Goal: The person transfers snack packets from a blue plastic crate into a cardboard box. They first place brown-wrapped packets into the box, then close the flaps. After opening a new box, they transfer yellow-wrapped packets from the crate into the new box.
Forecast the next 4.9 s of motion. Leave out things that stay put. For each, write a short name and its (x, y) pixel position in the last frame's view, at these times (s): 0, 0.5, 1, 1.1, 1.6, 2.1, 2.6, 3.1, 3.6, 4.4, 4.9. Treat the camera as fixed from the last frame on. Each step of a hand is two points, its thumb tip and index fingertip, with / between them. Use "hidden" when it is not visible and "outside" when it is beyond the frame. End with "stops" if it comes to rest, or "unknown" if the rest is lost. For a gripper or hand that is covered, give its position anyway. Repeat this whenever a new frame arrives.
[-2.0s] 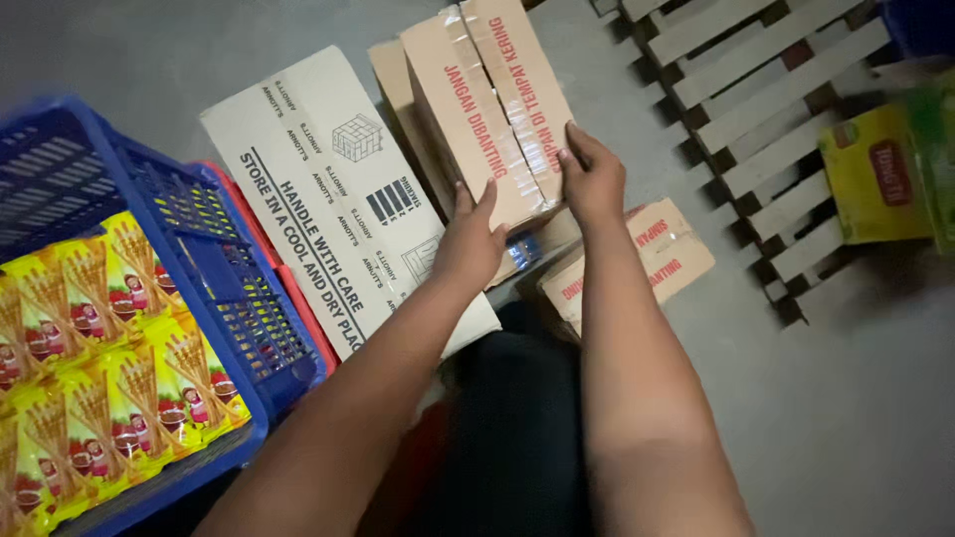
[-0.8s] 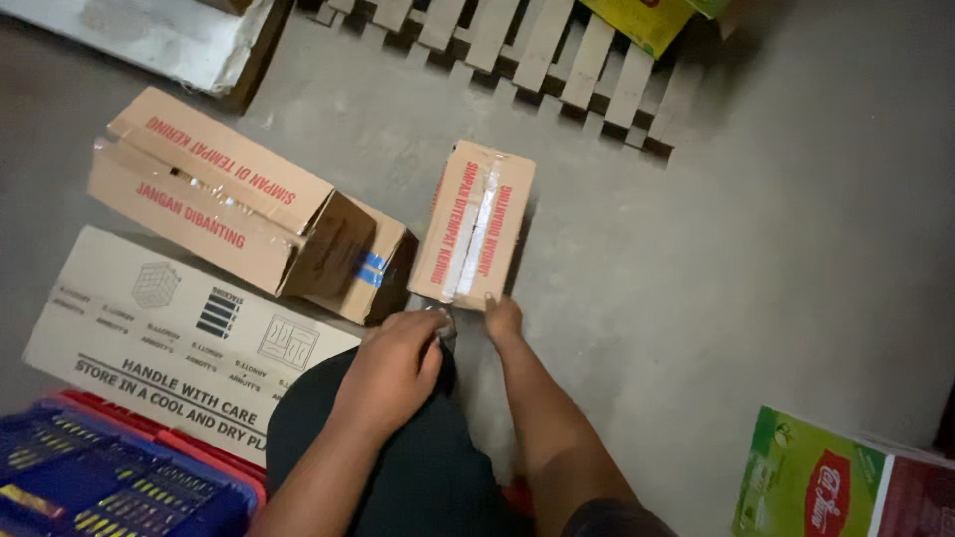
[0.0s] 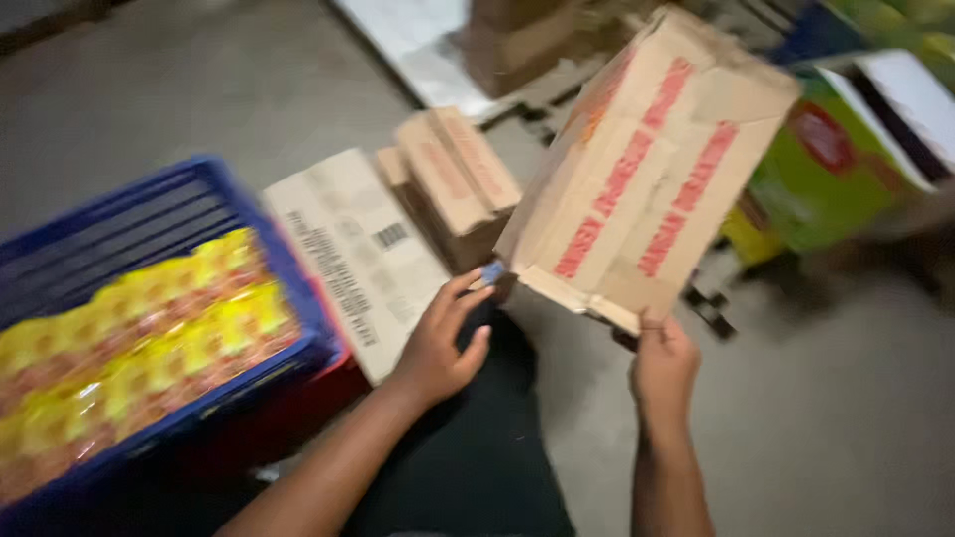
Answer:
brown cardboard box with taped flaps: (649, 172) (372, 187) (354, 250) (346, 249) (350, 248) (351, 247) (375, 241) (361, 237) (390, 228) (357, 245) (350, 256)
left hand: (483, 333)/(492, 293) (362, 357)/(318, 303) (382, 374)/(352, 328) (384, 371)/(370, 324) (373, 371)/(368, 319) (372, 368)/(370, 322) (377, 364)/(375, 318) (398, 328)/(398, 295) (366, 305)/(353, 293) (368, 323)/(360, 306) (343, 325)/(328, 307)
right hand: (646, 319)/(636, 318) (457, 260)/(460, 261) (426, 287)/(435, 263) (412, 303)/(420, 262) (394, 322)/(407, 267) (388, 316)/(414, 248) (462, 263)/(469, 235) (436, 285)/(436, 265) (480, 270)/(477, 251) (439, 280)/(434, 258) (423, 285)/(417, 258)

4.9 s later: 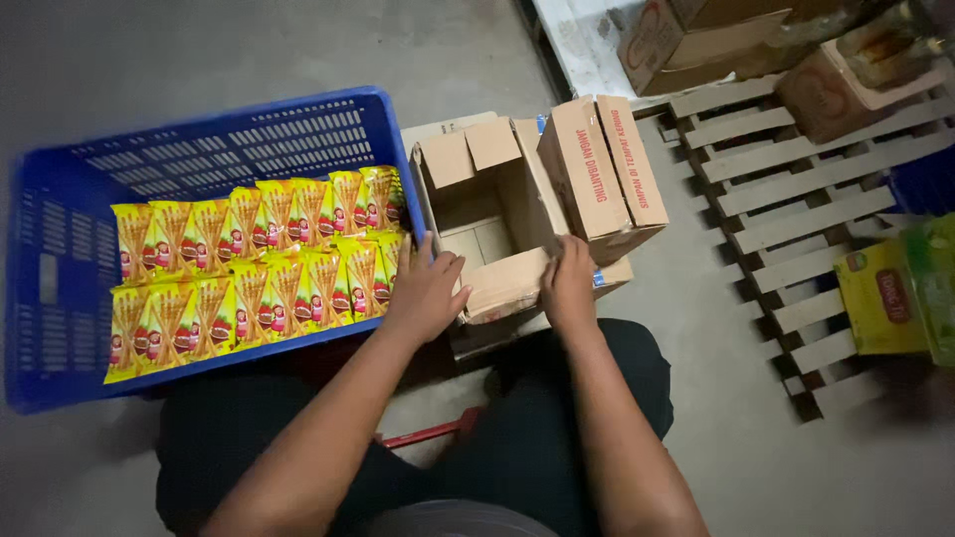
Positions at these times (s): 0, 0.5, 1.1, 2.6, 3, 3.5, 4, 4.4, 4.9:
brown cardboard box with taped flaps: (489, 221) (500, 222) (503, 226) (504, 240) (503, 239) (504, 232) (507, 220) stops
left hand: (473, 291)/(460, 268) (448, 271)/(448, 251) (455, 282)/(451, 252) (461, 295)/(445, 239) (461, 290)/(445, 237) (461, 291)/(445, 239) (411, 261)/(408, 247) (400, 297)/(387, 303) (403, 304)/(400, 307)
right hand: (554, 275)/(558, 246) (520, 283)/(519, 266) (530, 331)/(510, 312) (473, 153)/(461, 136) (482, 166)/(474, 148) (496, 171)/(476, 140) (490, 303)/(498, 302) (499, 293)/(507, 295) (485, 293)/(488, 303)

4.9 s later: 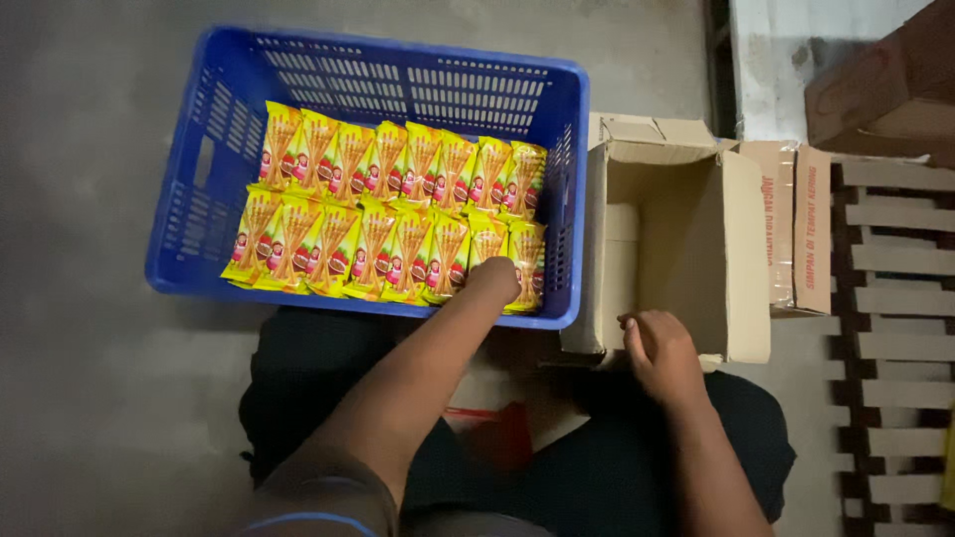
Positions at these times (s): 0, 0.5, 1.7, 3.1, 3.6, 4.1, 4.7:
yellow snack packet: (524, 265) (525, 263) (663, 329) (615, 211) stops
left hand: (514, 291)/(508, 291) (521, 282)/(519, 281) (528, 338)/(532, 312) (507, 309)/(494, 301) (476, 288)/(461, 291) (443, 238)/(446, 253) (490, 287)/(467, 278)
right hand: (629, 322)/(624, 332) (622, 320)/(624, 327) (692, 343)/(691, 334) (602, 218)/(604, 217) (617, 206)/(613, 222) (561, 310)/(597, 269) (572, 364)/(561, 348)

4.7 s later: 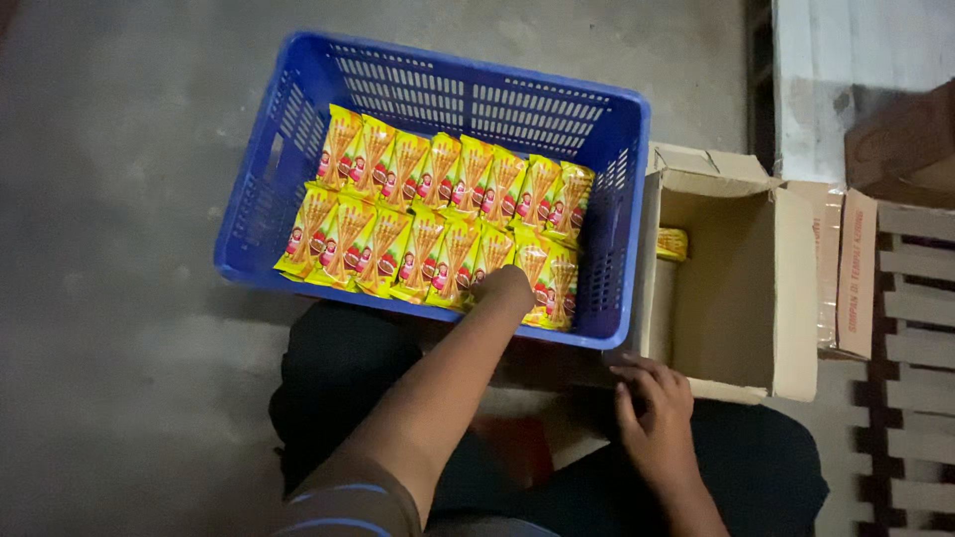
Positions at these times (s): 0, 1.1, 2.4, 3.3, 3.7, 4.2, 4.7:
yellow snack packet: (530, 268) (567, 313) (671, 271) (646, 271) (647, 272) (661, 265) (670, 268)
left hand: (534, 309)/(510, 297) (524, 330)/(521, 325) (519, 328)/(510, 321) (517, 329)/(505, 324) (517, 329)/(507, 323) (513, 299)/(507, 308) (481, 261)/(484, 282)
right hand: (621, 395)/(612, 378) (603, 382)/(596, 358) (658, 278)/(650, 285) (631, 274)/(632, 278) (634, 267)/(632, 277) (650, 260)/(648, 283) (608, 282)/(644, 257)

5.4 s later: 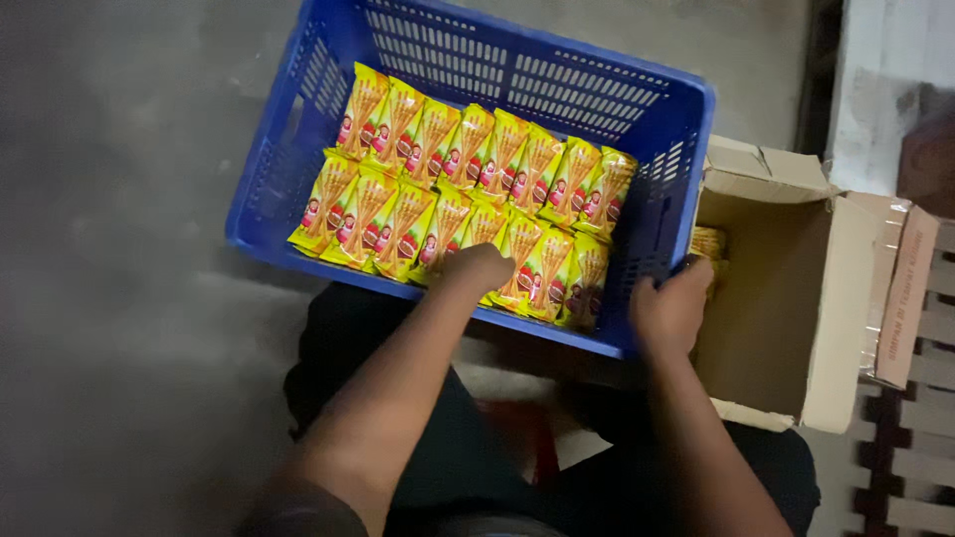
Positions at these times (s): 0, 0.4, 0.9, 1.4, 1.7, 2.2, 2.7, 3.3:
yellow snack packet: (516, 261) (518, 260) (542, 240) (602, 335) (653, 375) (785, 332) (683, 280) (642, 310)
left hand: (516, 266)/(488, 276) (507, 279)/(492, 281) (522, 262)/(516, 259) (562, 368)/(564, 352) (625, 392)/(627, 376) (620, 336)/(591, 337) (612, 320)/(584, 331) (605, 314)/(579, 328)
right hand: (653, 292)/(685, 274) (661, 290)/(684, 275) (656, 289)/(688, 273) (669, 358)/(667, 342) (666, 405)/(660, 400) (811, 367)/(800, 364) (688, 288)/(680, 291) (640, 320)/(634, 320)

